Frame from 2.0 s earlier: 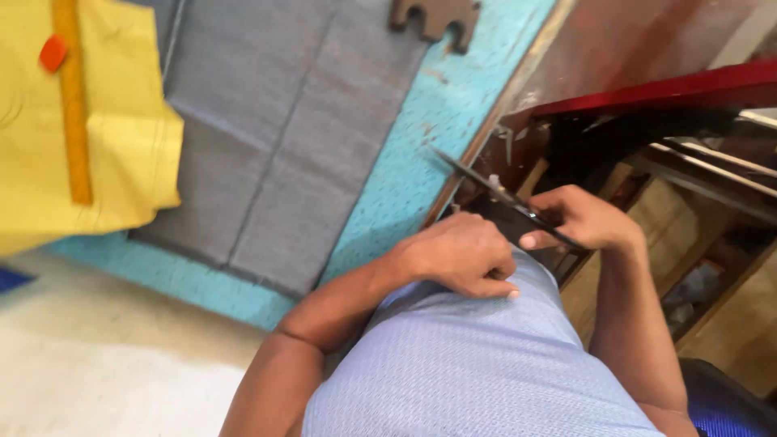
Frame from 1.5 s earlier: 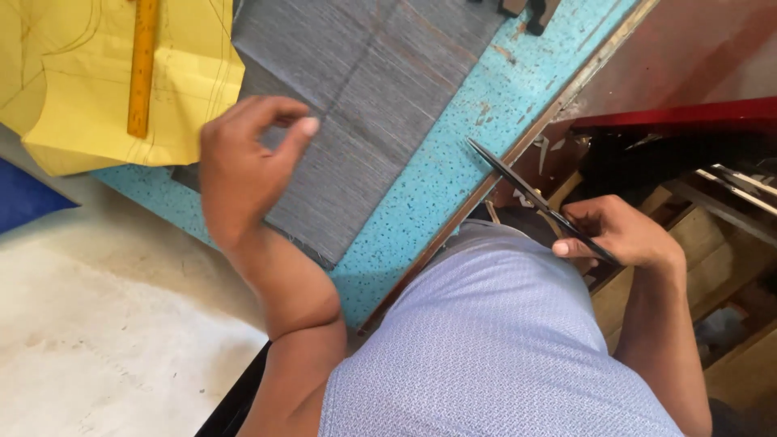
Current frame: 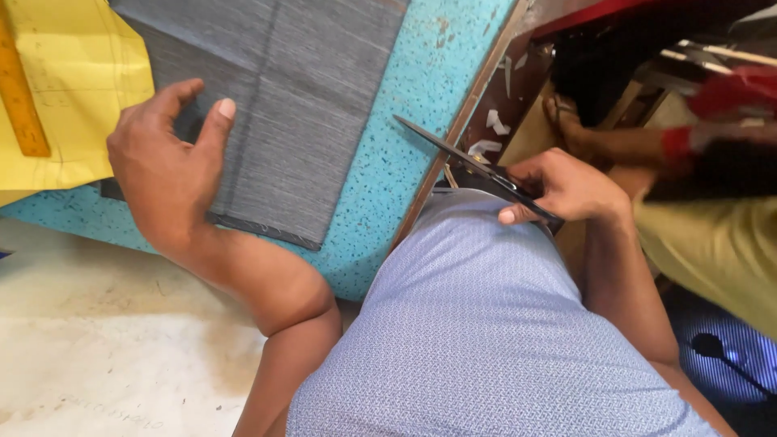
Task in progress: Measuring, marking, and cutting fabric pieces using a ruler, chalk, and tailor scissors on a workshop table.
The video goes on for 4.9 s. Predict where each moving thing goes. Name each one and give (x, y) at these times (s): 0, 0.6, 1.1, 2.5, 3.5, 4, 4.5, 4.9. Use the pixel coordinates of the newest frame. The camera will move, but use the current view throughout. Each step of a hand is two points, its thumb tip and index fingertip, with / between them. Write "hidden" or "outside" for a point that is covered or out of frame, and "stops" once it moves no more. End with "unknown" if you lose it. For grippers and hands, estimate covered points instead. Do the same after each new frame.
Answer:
black-handled tailor scissors: (478, 168) (472, 173) (490, 124) (468, 41) (442, 23) (417, 5) outside outside
left hand: (224, 104)/(198, 85) (228, 103)/(200, 85) (226, 92)/(192, 74) (356, 28)/(372, 34) (350, 34)/(364, 39) (350, 39)/(363, 49) (349, 36)/(363, 42) (356, 18)/(365, 44)
right hand: (500, 221)/(533, 206) (498, 227)/(532, 211) (513, 178)/(551, 173) (488, 93)/(536, 57) (471, 79)/(516, 66) (456, 59)/(498, 54) (434, 48)/(480, 41) (397, 34)/(449, 28)

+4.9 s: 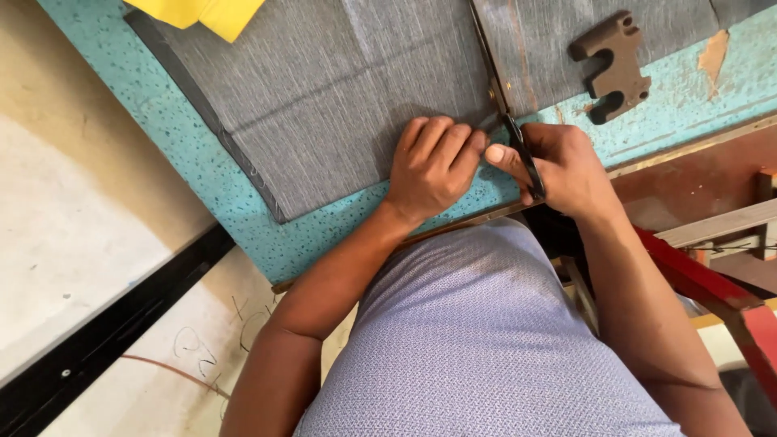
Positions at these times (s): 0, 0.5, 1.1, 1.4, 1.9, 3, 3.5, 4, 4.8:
black-handled tailor scissors: (501, 97) (495, 66) (490, 20) (486, 13) (536, 42) (676, 252) (751, 170) outside outside
large grey fabric sheet: (376, 79) (376, 79) (376, 79) (376, 79) (376, 79) outside outside outside outside
left hand: (486, 135)/(471, 147) (483, 139)/(479, 144) (489, 138)/(488, 144) (496, 142)/(490, 146) (482, 126)/(475, 127) outside/(708, 11) outside outside outside
right hand: (492, 154)/(523, 182) (480, 126)/(518, 157) (473, 82)/(510, 123) (465, 72)/(505, 106) (505, 77)/(529, 117) (674, 302)/(645, 308) (760, 242)/(766, 243) outside outside

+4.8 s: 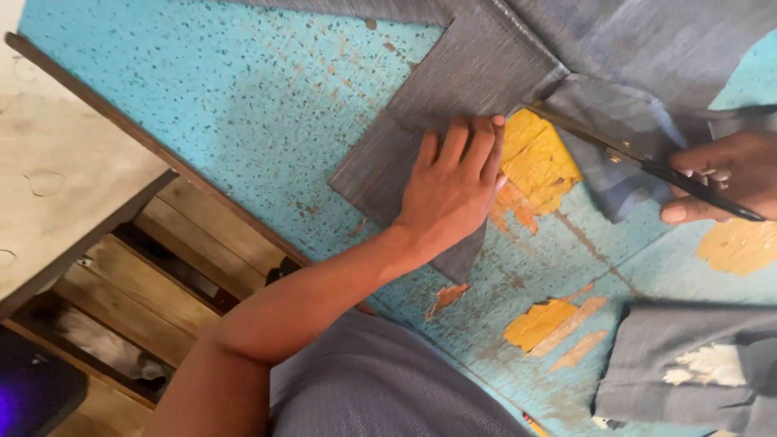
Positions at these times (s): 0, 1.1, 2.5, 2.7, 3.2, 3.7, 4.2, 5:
black-handled tailor scissors: (625, 153) (646, 131) hidden (613, 117) (589, 115) (569, 112) (554, 113) (516, 189)
left hand: (507, 171)/(498, 119) (520, 190)/(496, 119) (517, 185)/(502, 122) (517, 186)/(502, 123) (513, 180)/(503, 125) (496, 172)/(501, 124) (490, 173)/(506, 125) (414, 132)/(421, 99)
right hand: (663, 215)/(701, 205) (697, 193)/(715, 163) unknown

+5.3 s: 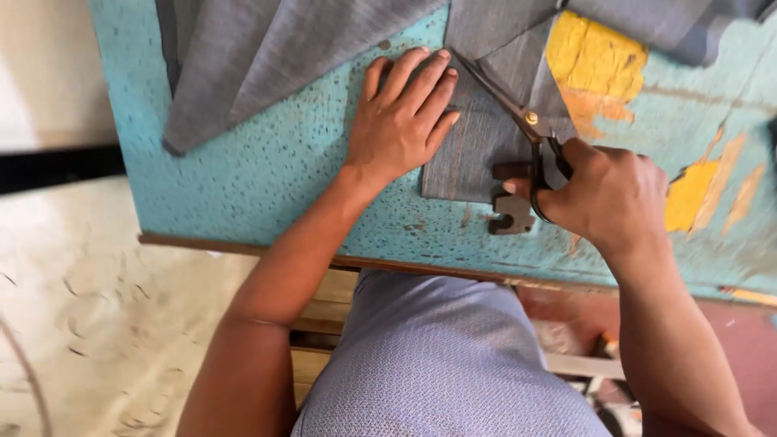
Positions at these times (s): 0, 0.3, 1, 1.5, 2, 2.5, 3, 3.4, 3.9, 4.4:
black-handled tailor scissors: (531, 121) (521, 122) (513, 128) (506, 106) (504, 96) (531, 133) (548, 164) (533, 127) (530, 118) (517, 82)
large grey fabric sheet: (328, 30) (328, 30) (328, 30) (328, 30) (328, 30) outside outside outside outside outside
left hand: (460, 106)/(452, 73) (462, 104)/(453, 71) (459, 104)/(452, 72) (459, 101)/(451, 74) (462, 107)/(453, 79) (447, 75)/(457, 19) outside outside outside outside
right hand: (515, 183)/(578, 171) (499, 182)/(556, 181) (493, 189)/(540, 198) (486, 168)/(545, 183) (480, 155)/(530, 172) (503, 199)/(546, 213) (527, 223)/(573, 238) (506, 190)/(564, 192) (500, 183)/(561, 190) (514, 146)/(549, 146)

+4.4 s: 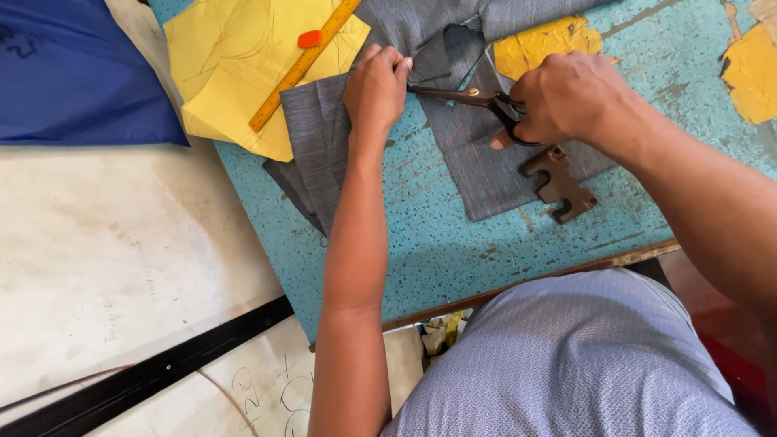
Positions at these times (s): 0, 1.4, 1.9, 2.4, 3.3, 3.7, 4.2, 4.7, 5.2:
black-handled tailor scissors: (475, 97) (754, 106) (751, 110) outside (647, 248) (641, 237) (634, 236) (672, 246) (703, 230)
large grey fabric sheet: (398, 34) (500, 55) stops
left hand: (408, 58)/(400, 75) (487, 135)/(483, 120) (484, 118)/(480, 112) (570, 121)/(566, 114) (636, 160)/(633, 160) (637, 161)/(635, 162) (636, 160)/(635, 161) (637, 160)/(632, 160) (652, 213)/(627, 158)
right hand: (504, 136)/(538, 117) (720, 187)/outside (740, 193)/outside outside (633, 306)/(653, 306) (624, 295)/(641, 290) (623, 296)/(633, 287) (675, 313)/(679, 311) (741, 307)/(747, 281)

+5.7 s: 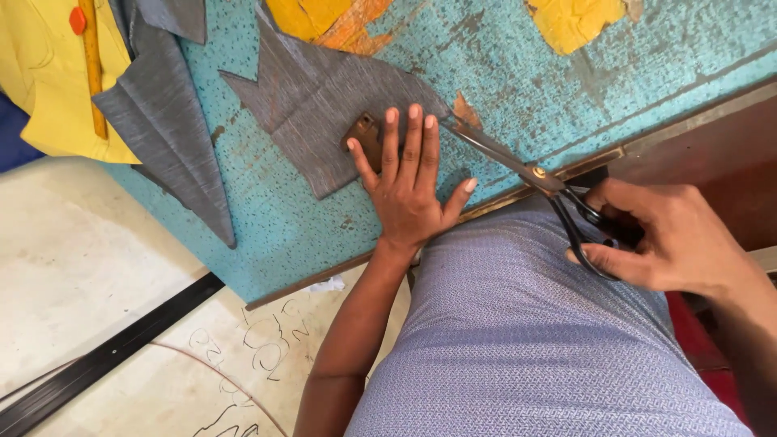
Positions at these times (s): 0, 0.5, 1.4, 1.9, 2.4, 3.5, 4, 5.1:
black-handled tailor scissors: (539, 177) (543, 171) (531, 163) (525, 160) (524, 152) (516, 138) (517, 137) (503, 127)
left hand: (479, 179)/(432, 119) (479, 178)/(434, 118) (481, 174)/(436, 114) (480, 172)/(438, 116) (478, 172)/(437, 115) (466, 175)/(433, 117) (466, 175)/(433, 118) (410, 121)/(390, 95)
right hand: (583, 252)/(595, 220) (591, 249)/(603, 210) (576, 239)/(593, 206) (557, 239)/(586, 213) (552, 227)/(577, 203) (538, 213)/(569, 184) (547, 212)/(575, 189) (538, 201)/(557, 160)

